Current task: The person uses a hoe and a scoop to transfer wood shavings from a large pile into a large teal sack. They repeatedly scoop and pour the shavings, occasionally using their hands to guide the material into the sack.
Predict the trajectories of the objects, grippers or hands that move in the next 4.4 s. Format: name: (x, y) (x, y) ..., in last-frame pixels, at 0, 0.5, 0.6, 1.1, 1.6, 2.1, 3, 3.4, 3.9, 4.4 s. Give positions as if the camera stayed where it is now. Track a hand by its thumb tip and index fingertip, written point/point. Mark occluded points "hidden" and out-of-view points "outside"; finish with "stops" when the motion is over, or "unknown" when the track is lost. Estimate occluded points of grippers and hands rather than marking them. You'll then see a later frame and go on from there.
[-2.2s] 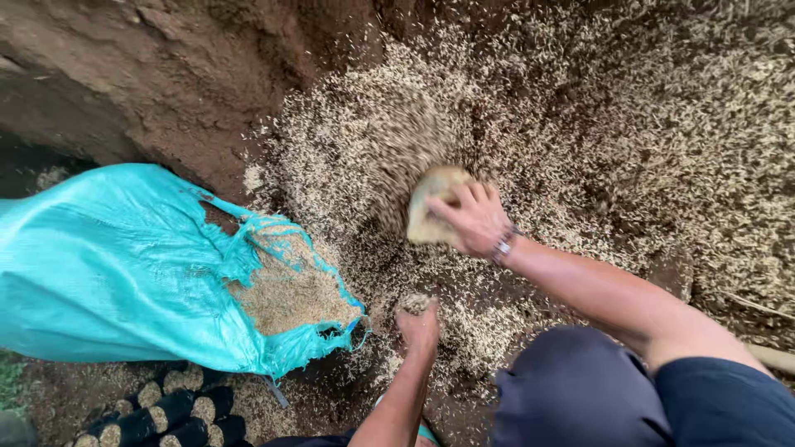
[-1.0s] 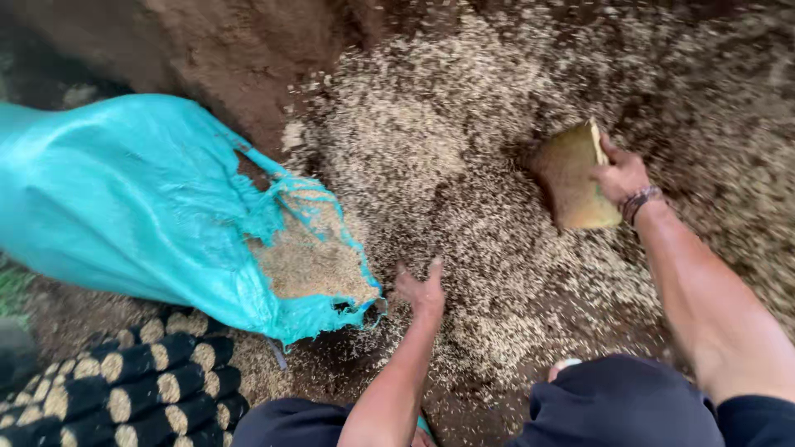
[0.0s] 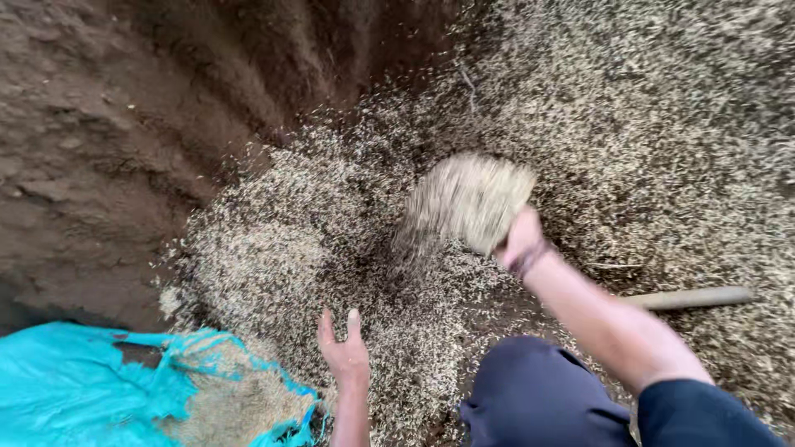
yellowish plastic scoop: (487, 202) (487, 191) (465, 204) (358, 259) (332, 286) (340, 235) (377, 278) (418, 303) (585, 42) (429, 274)
left hand: (354, 312)/(326, 308) (395, 339)/(347, 340) (408, 360)/(345, 364) (406, 398)/(345, 381) (368, 365)/(322, 382) (371, 370)/(323, 402) (350, 352)/(330, 373) (349, 315)/(339, 313) (370, 333)/(352, 331) (429, 382)/(362, 399)
right hand: (516, 190)/(481, 186) (494, 172)/(529, 163) (463, 210)/(494, 182) (379, 268)/(376, 243) (351, 300)/(306, 297) (369, 251)/(341, 220) (396, 290)/(389, 268) (424, 289)/(419, 290) (648, 57)/(589, 70) (451, 291)/(458, 245)

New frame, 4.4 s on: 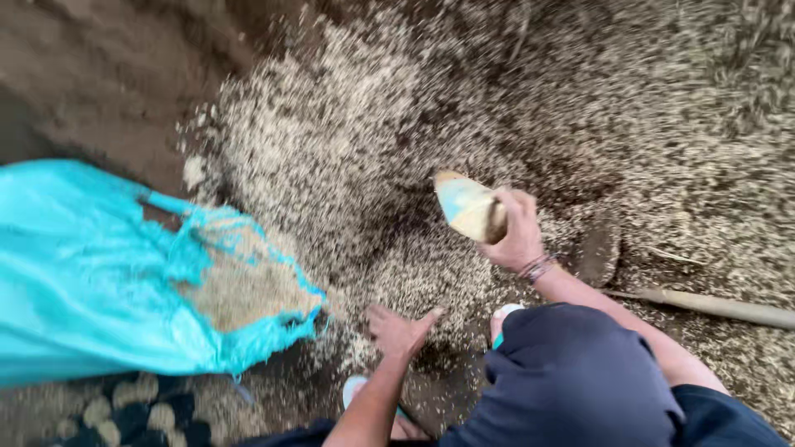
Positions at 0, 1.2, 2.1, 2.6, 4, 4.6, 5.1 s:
yellowish plastic scoop: (470, 207) (398, 325) (477, 239) (567, 146) (360, 325) (429, 144) (506, 109)
left hand: (436, 310)/(367, 307) (302, 316)/(260, 297) (316, 288)/(277, 269) (322, 284)/(283, 263) (279, 266)/(228, 247) (287, 264)/(241, 244) (309, 257)/(263, 234)
right hand: (487, 231)/(512, 185) (409, 322)/(414, 302) (496, 240)/(513, 229) (569, 153)/(597, 142) (353, 298)/(376, 291) (432, 138)/(450, 135) (497, 86)/(534, 94)

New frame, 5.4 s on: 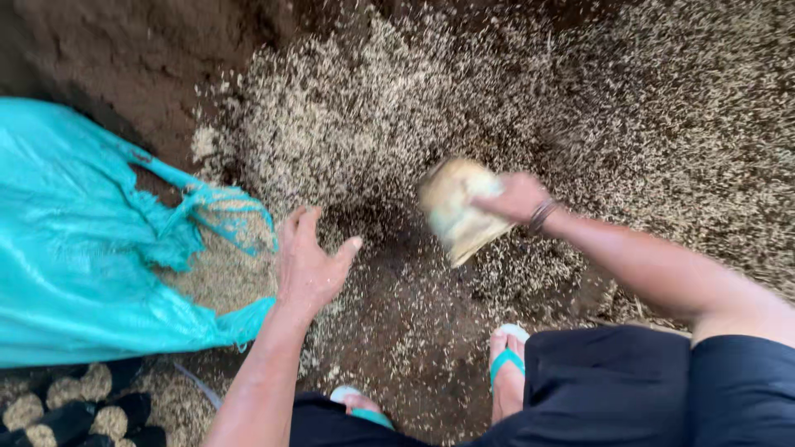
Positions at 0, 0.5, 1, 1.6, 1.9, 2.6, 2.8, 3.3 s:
yellowish plastic scoop: (462, 209) (591, 103) (616, 129) (724, 140) outside (431, 145) (535, 89) (774, 62)
left hand: (355, 245)/(314, 212) (348, 250)/(310, 218) (347, 251)/(309, 217) (359, 262)/(325, 224) (359, 267)/(322, 227) (375, 266)/(339, 225) (368, 263)/(332, 223) (341, 272)/(302, 231)
right hand: (478, 195)/(496, 192) (610, 88)/(644, 94) (623, 145)/(649, 159) (738, 141)/(770, 160) outside (445, 125)/(467, 141) (557, 72)/(580, 90) (742, 71)/(753, 101)

